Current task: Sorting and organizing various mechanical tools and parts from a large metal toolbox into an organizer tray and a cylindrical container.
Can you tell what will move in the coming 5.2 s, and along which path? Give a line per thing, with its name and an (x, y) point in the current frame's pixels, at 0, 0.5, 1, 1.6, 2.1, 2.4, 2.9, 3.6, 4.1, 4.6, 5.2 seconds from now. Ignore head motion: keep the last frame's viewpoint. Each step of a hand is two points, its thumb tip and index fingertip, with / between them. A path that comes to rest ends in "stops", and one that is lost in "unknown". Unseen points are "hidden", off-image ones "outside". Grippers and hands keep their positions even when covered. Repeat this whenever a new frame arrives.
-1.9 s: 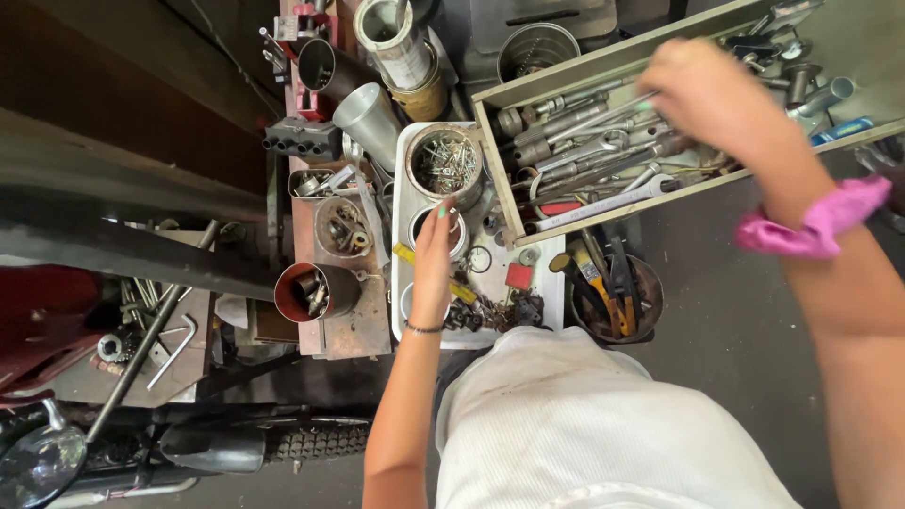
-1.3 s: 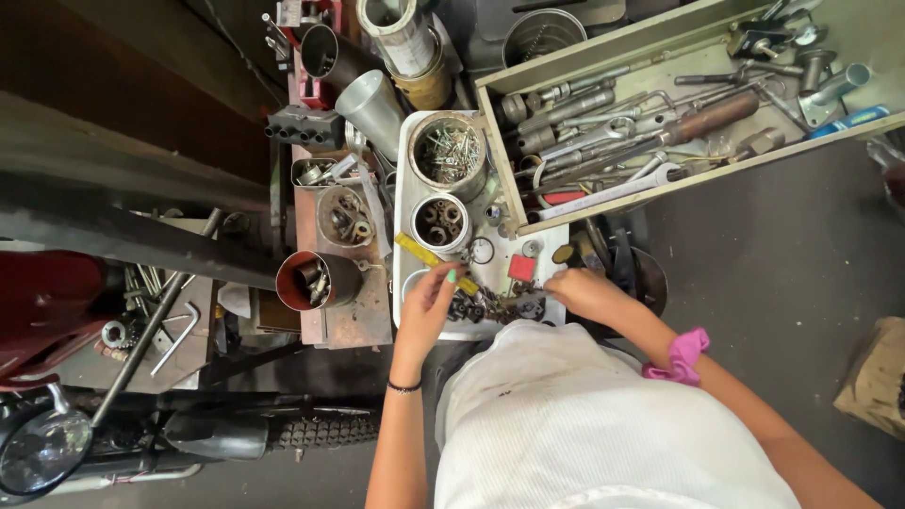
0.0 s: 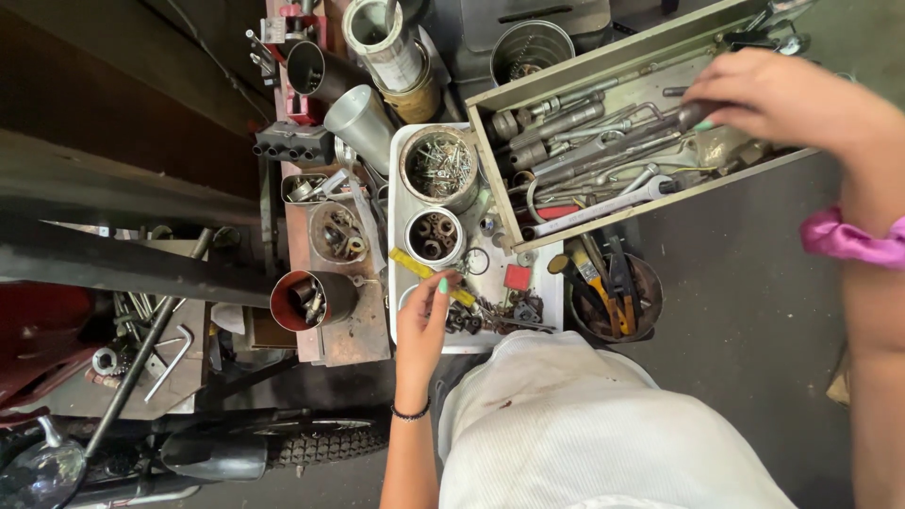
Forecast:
long metal file with wooden handle: (643, 139) (420, 283) (384, 315) (382, 288) (383, 288) (386, 290) (398, 277) (395, 280) (396, 276) (395, 277) (405, 277)
silver ratchet wrench: (581, 150) (581, 150) (581, 150) (614, 115) (665, 74) (652, 77) (665, 75) stops
left hand: (445, 287)/(456, 275) (471, 278)/(457, 199) (381, 280)/(403, 253) (435, 274)/(466, 269) (430, 273)/(461, 266) (431, 274)/(461, 267) (440, 264)/(465, 261) (434, 266)/(460, 263) (437, 265)/(462, 261) (434, 265)/(460, 265) (442, 266)/(469, 266)
right hand: (712, 122)/(685, 100) (512, 282)/(495, 250) (620, 155)/(602, 150) (650, 115)/(649, 118) (700, 78)/(693, 79) (689, 84)/(676, 82) (607, 126)/(599, 113) (629, 85)/(616, 78) (633, 96)/(616, 93) (651, 98)/(637, 89) (578, 144)/(552, 139)

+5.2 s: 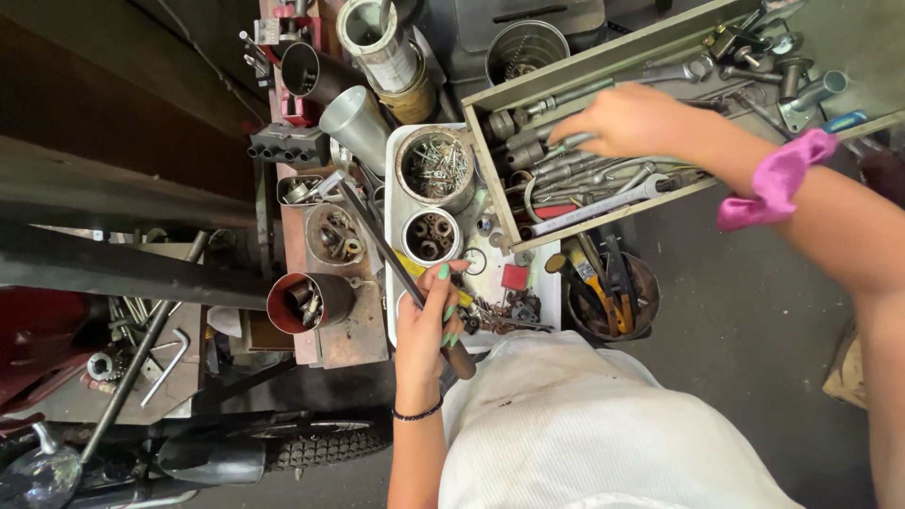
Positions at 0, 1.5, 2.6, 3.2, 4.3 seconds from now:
long metal file with wooden handle: (406, 280) (387, 289) (409, 233) (446, 293) (651, 65)
bunch of steel bolts: hidden (684, 78) (679, 188) (547, 312) (716, 54)
left hand: (443, 269)/(471, 268) (423, 277)/(452, 274) (429, 264)/(400, 239) (537, 284)/(471, 264) (540, 273)/(555, 260)
right hand: (578, 144)/(551, 140) (664, 53)/(667, 93) (634, 208)/(620, 190) (525, 306)/(521, 273) (713, 68)/(705, 38)

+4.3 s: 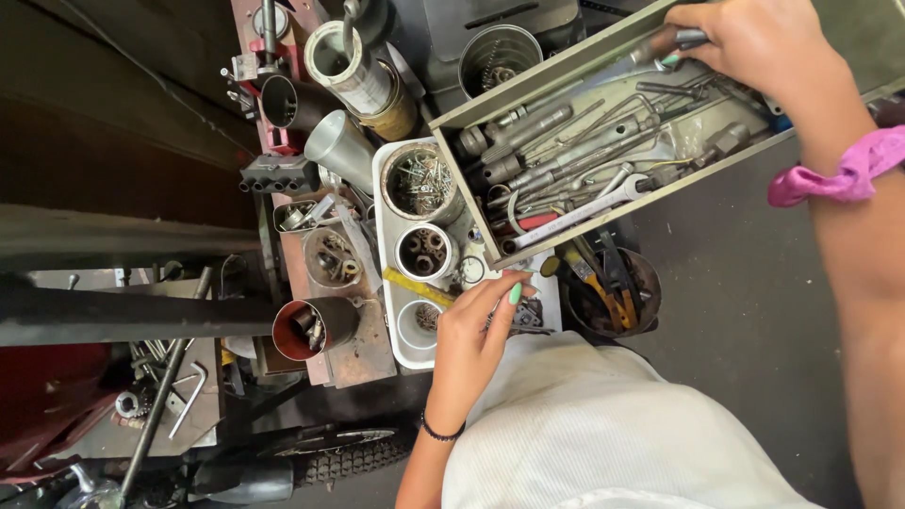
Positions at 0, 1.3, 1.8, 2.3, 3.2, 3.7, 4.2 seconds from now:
long metal file with wooden handle: (611, 68) (625, 55) stops
bunch of steel bolts: (687, 40) (673, 58) (685, 63) (546, 224) (572, 238) (543, 228) (548, 209)
left hand: (512, 295)/(528, 279) (507, 299)/(527, 288) (516, 290)/(539, 274) (521, 198)/(556, 184) (558, 193)/(601, 196) (543, 182)/(570, 166) (524, 177)/(550, 171)
right hand: (686, 54)/(675, 25) (675, 95)/(684, 76) (669, 90)/(671, 87) (552, 217)/(541, 195) (569, 310)/(554, 272) (637, 152)/(599, 121) (675, 126)/(656, 110)

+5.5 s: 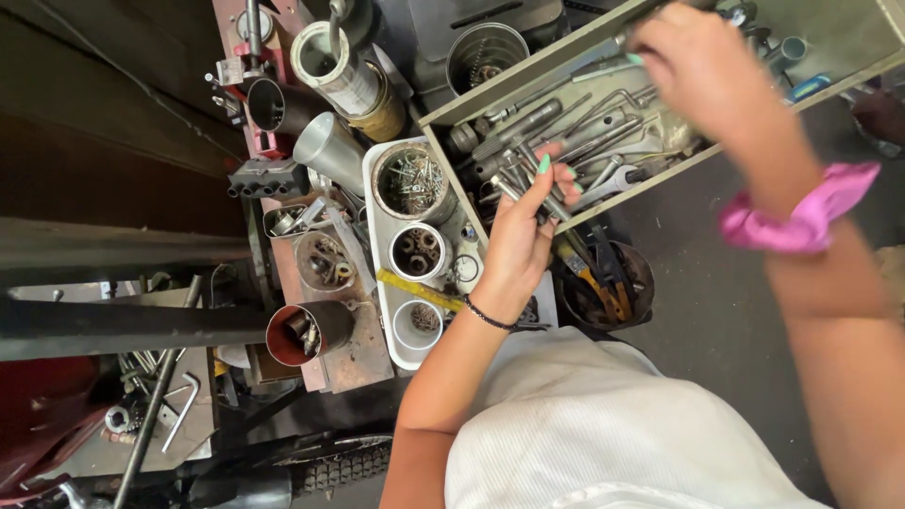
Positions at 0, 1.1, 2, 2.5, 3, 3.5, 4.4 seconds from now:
left hand: (549, 167)/(557, 142) (560, 167)/(559, 152) (547, 163)/(546, 130) (545, 163)/(533, 129) (546, 163)/(544, 146) (553, 165)/(546, 141) (560, 162)/(555, 139)
right hand: (645, 57)/(630, 52) (558, 132)/(560, 111) (715, 62)/(731, 56) (694, 81)/(685, 65) (567, 117)/(548, 118) (707, 106)/(709, 98) (645, 95)/(631, 57)

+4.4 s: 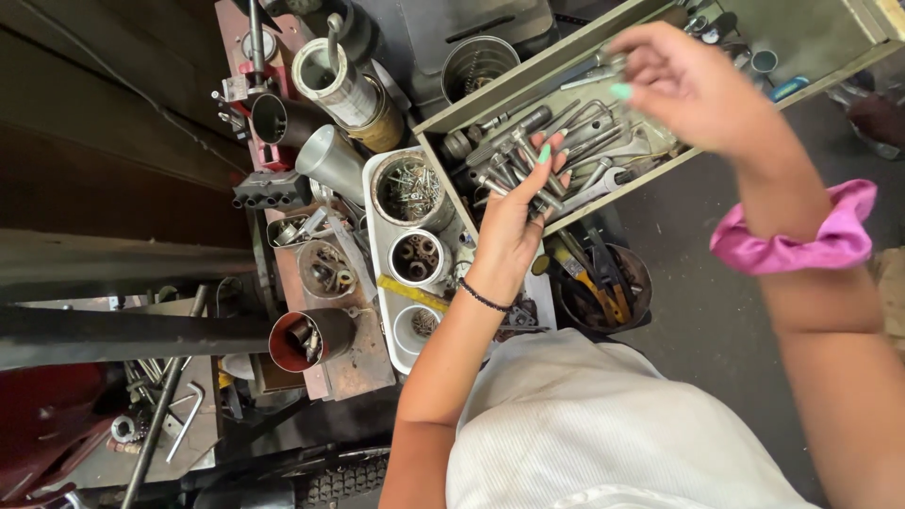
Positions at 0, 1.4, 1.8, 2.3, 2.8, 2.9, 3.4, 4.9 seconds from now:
bunch of steel bolts: (520, 173) (440, 184) stops
long steel socket bar: hidden hidden hidden (542, 144) (628, 25) (629, 27) (611, 23) (611, 23)
left hand: (549, 160)/(544, 139) (449, 166)/(459, 164) (444, 167)/(458, 160) (444, 167)/(457, 161) (447, 165)/(449, 164) (447, 165)/(450, 163) (446, 165)/(449, 164) (451, 161)/(454, 156)
right hand: (628, 93)/(613, 58) (543, 182)/(536, 166) (552, 177)/(550, 159) (544, 174)/(538, 163) (642, 81)/(591, 80) (645, 77)/(593, 79) (578, 172)/(566, 170) (656, 91)/(638, 94)

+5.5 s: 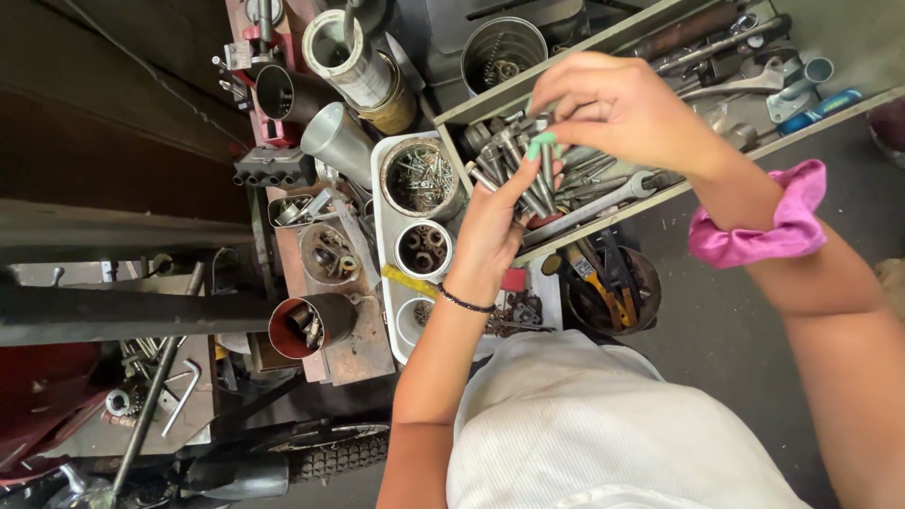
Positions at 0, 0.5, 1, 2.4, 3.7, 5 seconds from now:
large silver combination wrench: (591, 209) (591, 209) (591, 209) (674, 85) (631, 104) (631, 104)
bunch of steel bolts: (512, 165) (501, 170) (511, 160) (500, 159) (451, 171) (454, 168)
left hand: (537, 155)/(544, 141) (517, 149)/(521, 146) (536, 148)/(543, 127) (525, 152)/(523, 134) (469, 165)/(468, 150) (476, 159)/(478, 147)
right hand: (552, 132)/(531, 105) (615, 170)/(593, 180) (587, 123)/(581, 114) (748, 50)/(736, 44) (685, 117)/(679, 120) (671, 62)/(663, 52)

